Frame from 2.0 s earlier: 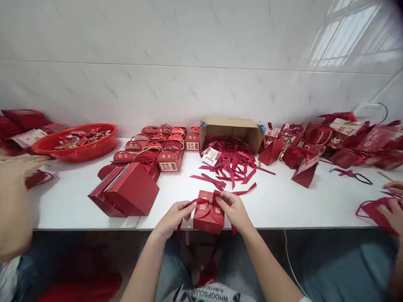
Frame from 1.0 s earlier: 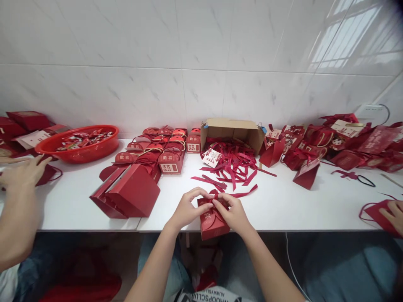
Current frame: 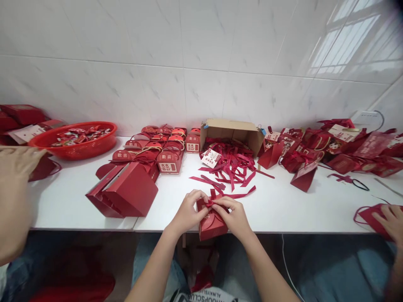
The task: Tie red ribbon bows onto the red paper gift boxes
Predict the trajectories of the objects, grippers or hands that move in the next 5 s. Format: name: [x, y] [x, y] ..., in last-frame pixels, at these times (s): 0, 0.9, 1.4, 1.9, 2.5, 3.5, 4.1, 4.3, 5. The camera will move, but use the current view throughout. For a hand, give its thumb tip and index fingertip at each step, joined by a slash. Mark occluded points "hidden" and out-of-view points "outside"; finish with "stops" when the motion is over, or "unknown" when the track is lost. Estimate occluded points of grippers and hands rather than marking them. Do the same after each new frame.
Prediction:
red bow ribbon: [210, 203] [213, 202] [214, 202] [211, 208] [210, 206] [209, 213] stops
left hand: [207, 207]/[207, 206] [208, 203]/[211, 201] [207, 209]/[210, 208] [204, 210]/[209, 211] [201, 209]/[205, 211] [203, 205]/[207, 206] [208, 211]/[206, 214] [208, 209]/[206, 213] [207, 203]/[210, 208]
right hand: [214, 205]/[210, 203] [215, 205]/[212, 211] [215, 206]/[210, 213] [218, 204]/[212, 192] [219, 202]/[211, 197] [219, 216]/[203, 215] [220, 215]/[204, 218] stops

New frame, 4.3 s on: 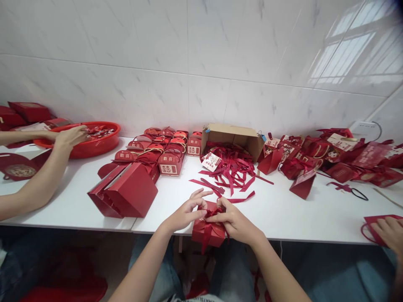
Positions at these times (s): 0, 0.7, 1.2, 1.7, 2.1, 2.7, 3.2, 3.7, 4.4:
red bow ribbon: [208, 218] [210, 218] [214, 213] [216, 213] [217, 213] [219, 211] [219, 215] [219, 216] [215, 220]
left hand: [207, 212]/[205, 216] [206, 206]/[209, 211] [214, 209]/[215, 213] [215, 212]/[211, 215] [216, 214]/[215, 209] [217, 210]/[213, 217] [216, 214]/[212, 220] [217, 214]/[206, 221] [186, 202]/[192, 203]
right hand: [219, 218]/[203, 221] [219, 218]/[204, 221] [222, 210]/[214, 210] [226, 205]/[230, 204] [231, 206]/[226, 201] [226, 205]/[226, 209] [227, 204]/[227, 208] [228, 205]/[229, 211] [212, 256]/[234, 210]

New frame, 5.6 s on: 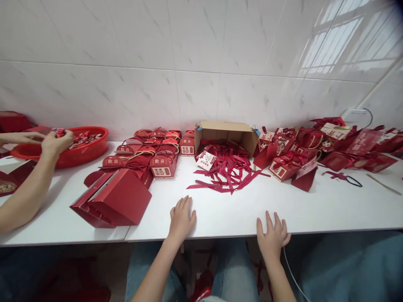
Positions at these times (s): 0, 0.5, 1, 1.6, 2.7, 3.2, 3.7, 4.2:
long red ribbon: [220, 189] [221, 198] [220, 217] [224, 230] [251, 186] stops
plain red tapered gift box: [123, 198] [123, 198] [123, 198] [123, 198] [123, 198] [127, 201] [166, 214] [181, 211]
white printed card: [206, 160] [206, 160] [206, 160] [206, 160] [206, 160] [205, 162] [216, 158] [214, 179]
left hand: [192, 210]/[193, 199] [196, 220]/[197, 207] [184, 251]/[188, 252] [175, 281]/[177, 291] [122, 232]/[84, 230] [118, 204]/[95, 200] [152, 218]/[129, 219] [168, 209]/[157, 190]
right hand: [260, 220]/[265, 212] [242, 232]/[239, 231] [193, 255]/[189, 245] [214, 240]/[209, 240] [218, 164]/[224, 162] [209, 158]/[210, 159] [229, 155]/[228, 155] [220, 163]/[219, 163]

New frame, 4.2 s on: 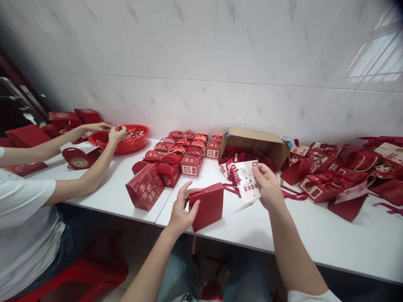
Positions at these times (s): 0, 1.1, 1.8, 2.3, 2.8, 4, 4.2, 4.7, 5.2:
white printed card: [247, 180] [209, 203] stops
short red handle strap: [230, 190] hidden hidden hidden [232, 189] [238, 248] [240, 247] [249, 257] [245, 258]
left hand: [198, 201]/[191, 182] [199, 198]/[201, 194] [200, 198]/[198, 192] [204, 197]/[201, 200] stops
right hand: [253, 167]/[250, 167] [212, 188]/[214, 192] [213, 189]/[216, 194] [222, 183]/[216, 192] [244, 195]/[241, 193] [260, 243]/[251, 238] [265, 253]/[258, 248] [266, 247]/[254, 243] [265, 246]/[257, 247]

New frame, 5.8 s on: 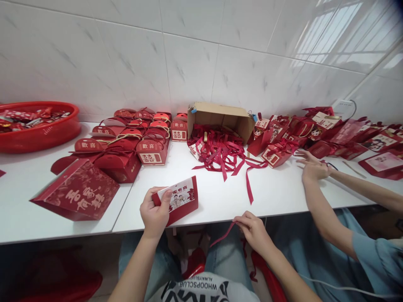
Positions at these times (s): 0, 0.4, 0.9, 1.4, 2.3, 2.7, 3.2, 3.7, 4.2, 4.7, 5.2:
plain red tapered gift box: [179, 203] [179, 202] [187, 210] [186, 218] [187, 222] [192, 217] [191, 223] [197, 229] [200, 227] stops
white printed card: [178, 195] [178, 195] [186, 203] [185, 212] [187, 215] [191, 216] [191, 226] [194, 236] [197, 234] [200, 230] [200, 231]
short red handle strap: [223, 236] [222, 237] [172, 254] [159, 226] [152, 237] [163, 252] [153, 291] [158, 230] [172, 247] [177, 254] [186, 270]
left hand: [169, 190]/[165, 192] [169, 191]/[164, 192] [178, 198]/[176, 201] [180, 212]/[181, 209] [179, 220]/[180, 217] [151, 254]/[161, 227] [168, 280]/[172, 277] [160, 248]/[170, 243] [179, 238]/[187, 226] [186, 244]/[192, 239] [184, 265]/[199, 250]
right hand: [238, 220]/[231, 222] [237, 221]/[231, 225] [196, 219]/[194, 218] [194, 212]/[191, 213] [192, 214]/[200, 202] [196, 222]/[206, 221] [195, 235]/[207, 235] [203, 244]/[205, 251] [202, 242]/[205, 248] [201, 241]/[206, 244] [201, 243]/[200, 240]

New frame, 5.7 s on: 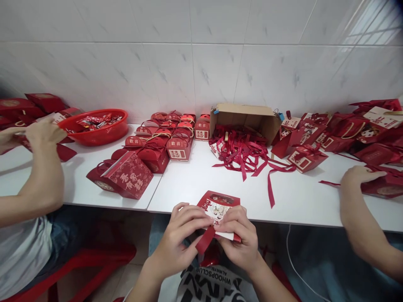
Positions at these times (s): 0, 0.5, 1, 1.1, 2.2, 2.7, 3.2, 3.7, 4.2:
plain red tapered gift box: [219, 215] [218, 215] [218, 211] [219, 210] [311, 157] [317, 159] stops
white printed card: [218, 216] [218, 218] [218, 214] [219, 212] [319, 150] [323, 151] stops
short red handle strap: [205, 240] [206, 239] [207, 232] [209, 230] hidden hidden hidden hidden hidden
red floral tapered gift box: [127, 175] [127, 175] [127, 175] [127, 175] [127, 175] [127, 175] [130, 180] [195, 188] [206, 193]
left hand: [203, 233]/[214, 224] [203, 234]/[215, 229] [205, 223]/[214, 226] [207, 220]/[216, 223] unknown
right hand: [217, 229]/[216, 231] [217, 231]/[216, 232] [214, 230]/[209, 217] [217, 228]/[213, 216] [331, 142]/[334, 146] [286, 186]/[285, 186] [287, 191]/[285, 194] [285, 191]/[286, 194] [215, 189]/[222, 172]

